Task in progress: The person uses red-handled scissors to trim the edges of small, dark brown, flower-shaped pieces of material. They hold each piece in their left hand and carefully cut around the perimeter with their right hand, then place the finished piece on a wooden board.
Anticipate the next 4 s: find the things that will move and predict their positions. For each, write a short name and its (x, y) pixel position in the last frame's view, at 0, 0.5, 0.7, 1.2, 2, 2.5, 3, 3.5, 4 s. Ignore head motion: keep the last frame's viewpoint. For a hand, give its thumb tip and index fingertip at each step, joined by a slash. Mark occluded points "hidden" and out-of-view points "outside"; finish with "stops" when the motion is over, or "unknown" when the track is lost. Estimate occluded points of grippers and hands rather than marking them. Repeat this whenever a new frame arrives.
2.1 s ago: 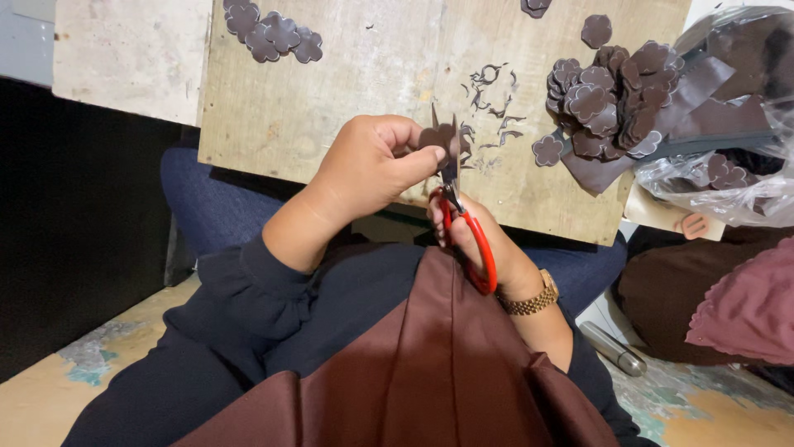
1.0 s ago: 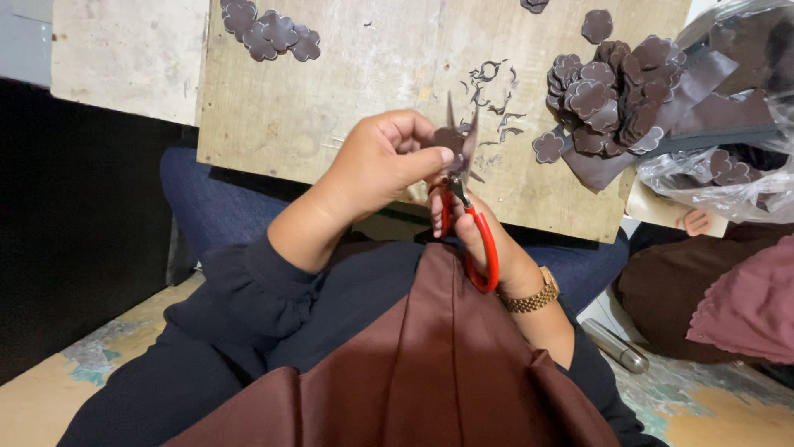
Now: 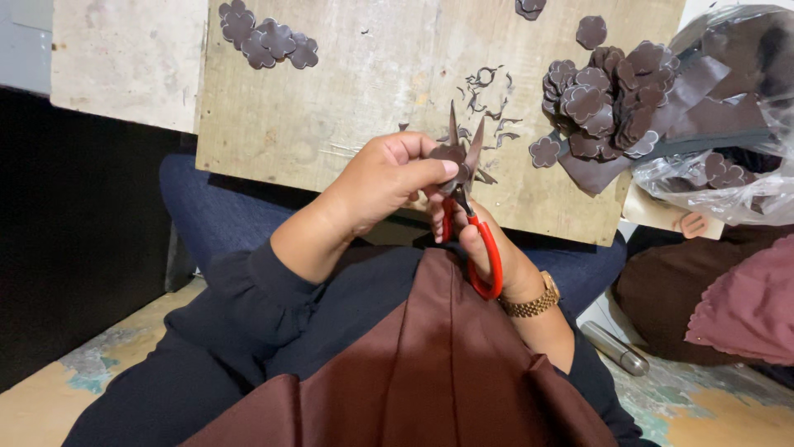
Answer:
red-handled scissors: (460, 196) (469, 230) (510, 169) (531, 187) (580, 169) (555, 152) (562, 169) (539, 171) (503, 164)
dark brown flower-shaped piece: (447, 164) (455, 203) (498, 141) (528, 161) (577, 140) (548, 122) (557, 136) (524, 139) (489, 128)
left hand: (464, 160)/(463, 166) (462, 189)/(463, 183) (518, 135)/(515, 131) (523, 167)/(515, 169) (578, 132)/(574, 135) (544, 114)/(541, 120) (554, 126)/(551, 133) (517, 133)/(513, 138) (483, 117)/(482, 123)
right hand: (488, 223)/(444, 192) (483, 254)/(443, 234) (543, 193)/(497, 193) (534, 213)/(498, 202) (610, 191)/(549, 187) (572, 170)/(518, 169) (590, 190)/(521, 178) (560, 206)/(495, 195) (520, 186)/(467, 190)

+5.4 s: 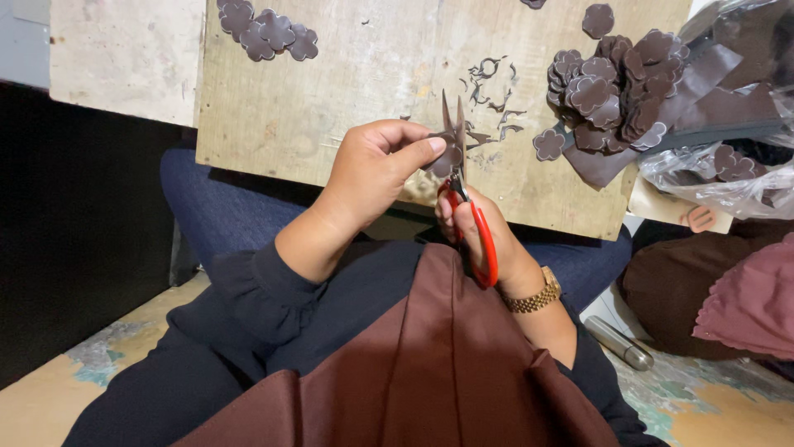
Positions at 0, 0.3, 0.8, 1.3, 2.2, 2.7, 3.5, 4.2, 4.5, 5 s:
red-handled scissors: (457, 187) (445, 190) (440, 191) (437, 190) (434, 195) (436, 184) stops
dark brown flower-shaped piece: (443, 154) (431, 155) (421, 154) (417, 150) (407, 153) (407, 133) (410, 135) (415, 127) (411, 123) (416, 126)
left hand: (437, 145)/(442, 142) (424, 145)/(432, 146) (418, 144)/(422, 147) (418, 140)/(421, 143) (415, 146)/(417, 149) (413, 137)/(417, 139) (417, 137)/(419, 145) (420, 140)/(425, 138) (414, 134)/(418, 143) (418, 138)/(421, 146)
right hand: (462, 204)/(443, 216) (450, 208)/(430, 219) (443, 213)/(431, 226) (438, 209)/(429, 225) (436, 214)/(427, 229) (436, 202)/(424, 219) stops

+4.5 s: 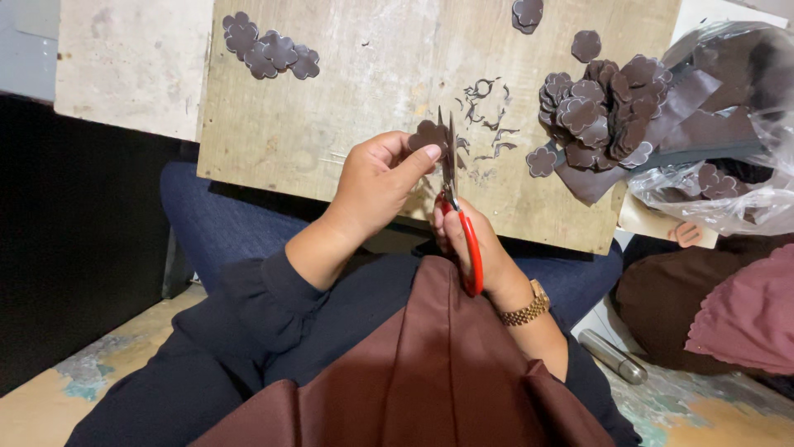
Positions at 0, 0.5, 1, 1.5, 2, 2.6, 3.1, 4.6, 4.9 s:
dark brown flower-shaped piece: (429, 140) (435, 143) (425, 140) (431, 146) (435, 149) (423, 148) (426, 150) (420, 155) (422, 159)
left hand: (432, 151)/(434, 158) (436, 154)/(438, 162) (426, 152)/(429, 163) (434, 159)/(434, 169) (437, 162)/(432, 176) (426, 159)/(428, 171) (426, 160)/(429, 168) (427, 164)/(428, 167) (427, 164)/(426, 177)
right hand: (449, 213)/(436, 225) (454, 209)/(440, 225) (450, 211)/(435, 229) (448, 216)/(431, 224) (454, 217)/(433, 218) (451, 217)/(435, 230) (449, 224)/(423, 221) (447, 227)/(431, 235) (451, 230)/(428, 236)

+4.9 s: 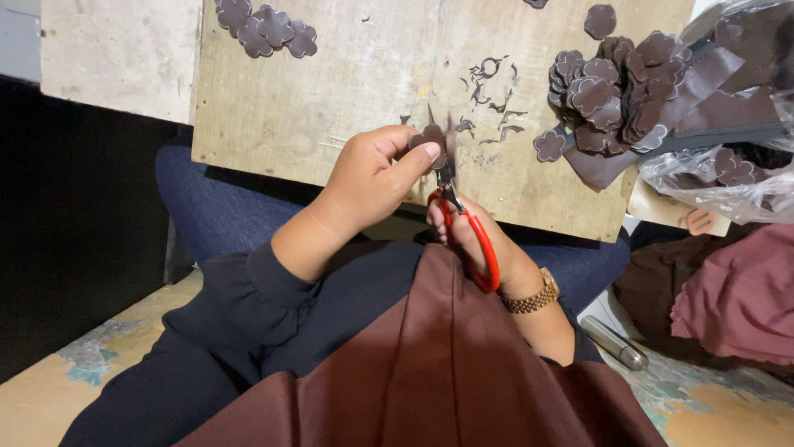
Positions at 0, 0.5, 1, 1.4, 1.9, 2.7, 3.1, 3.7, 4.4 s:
dark brown flower-shaped piece: (429, 145) (434, 147) (434, 150) (436, 150) (435, 157) (437, 159) (439, 169) stops
left hand: (434, 151)/(432, 164) (438, 156)/(439, 159) (437, 155)/(443, 162) (436, 156)/(436, 163) (429, 149)/(434, 158) (441, 163)/(442, 159) stops
right hand: (459, 218)/(434, 225) (460, 225)/(427, 212) (463, 226)/(432, 218) (457, 230)/(426, 208) (437, 233)/(442, 208) (465, 233)/(424, 195) (466, 233)/(426, 218) (465, 231)/(426, 211) (463, 224)/(432, 220)

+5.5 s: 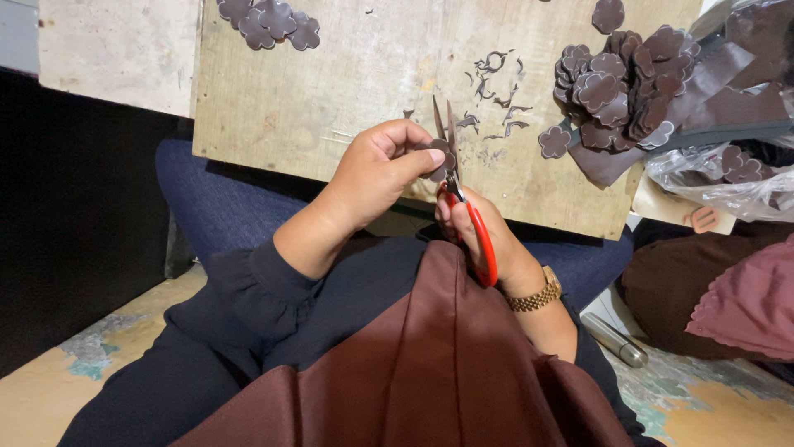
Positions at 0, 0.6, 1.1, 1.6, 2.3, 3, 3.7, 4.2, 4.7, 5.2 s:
red-handled scissors: (453, 186) (452, 186) (480, 169) (501, 152) (480, 151) (449, 176) (441, 179) stops
dark brown flower-shaped piece: (438, 159) (431, 155) (429, 139) (425, 127) (418, 125) (434, 121) (434, 126) stops
left hand: (437, 156)/(438, 155) (432, 145)/(434, 148) (425, 144)/(431, 136) (421, 136)/(440, 103) (418, 132)/(418, 120) (424, 134)/(406, 92) (420, 142)/(402, 98) (419, 141)/(396, 93) (417, 141)/(390, 100) (415, 140)/(387, 103)
right hand: (457, 206)/(442, 217) (455, 206)/(444, 220) (476, 187)/(461, 203) (477, 165)/(460, 180) (459, 165)/(454, 161) (448, 214)/(430, 196) (453, 215)/(422, 197) (453, 210)/(434, 213) (452, 210)/(429, 207) (448, 206)/(426, 202)

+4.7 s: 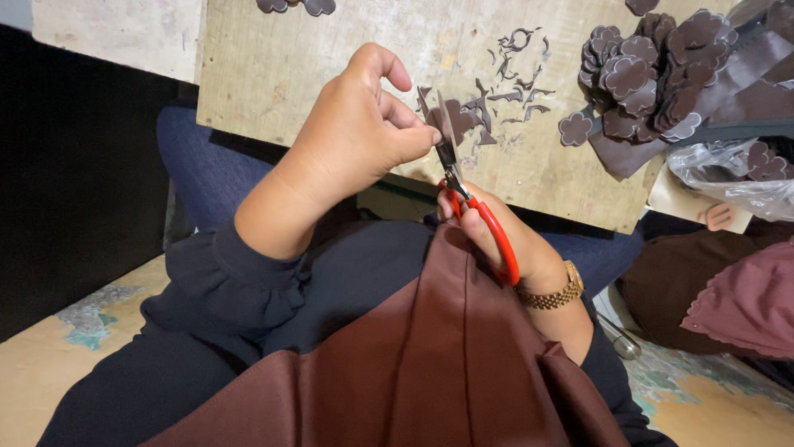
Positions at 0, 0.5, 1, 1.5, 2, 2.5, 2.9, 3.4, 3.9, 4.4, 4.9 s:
red-handled scissors: (453, 180) (452, 178) (453, 181) (461, 178) (468, 175) (474, 172) (475, 170) (476, 171) (475, 171) (466, 175) (472, 173)
dark brown flower-shaped piece: (452, 120) (447, 120) (447, 123) (454, 115) (465, 109) (472, 109) (472, 106) (471, 109) (467, 111) (458, 117) (443, 113)
left hand: (431, 135)/(402, 86) (429, 134)/(398, 90) (432, 139)/(403, 97) (443, 130)/(418, 102) (456, 129)/(432, 112) (463, 130)/(433, 110) (465, 126)/(439, 104) (462, 131)/(437, 109) (461, 132)/(437, 108) (456, 126)/(443, 112) (445, 123)/(436, 108)
right hand: (467, 215)/(440, 208) (464, 211)/(436, 202) (465, 215)/(437, 211) (476, 218)/(434, 211) (475, 222)/(438, 182) (466, 219)/(442, 180) (462, 212)/(448, 180) (478, 212)/(440, 175) (478, 211)/(443, 171) (473, 212)/(439, 189) (479, 200)/(446, 195)

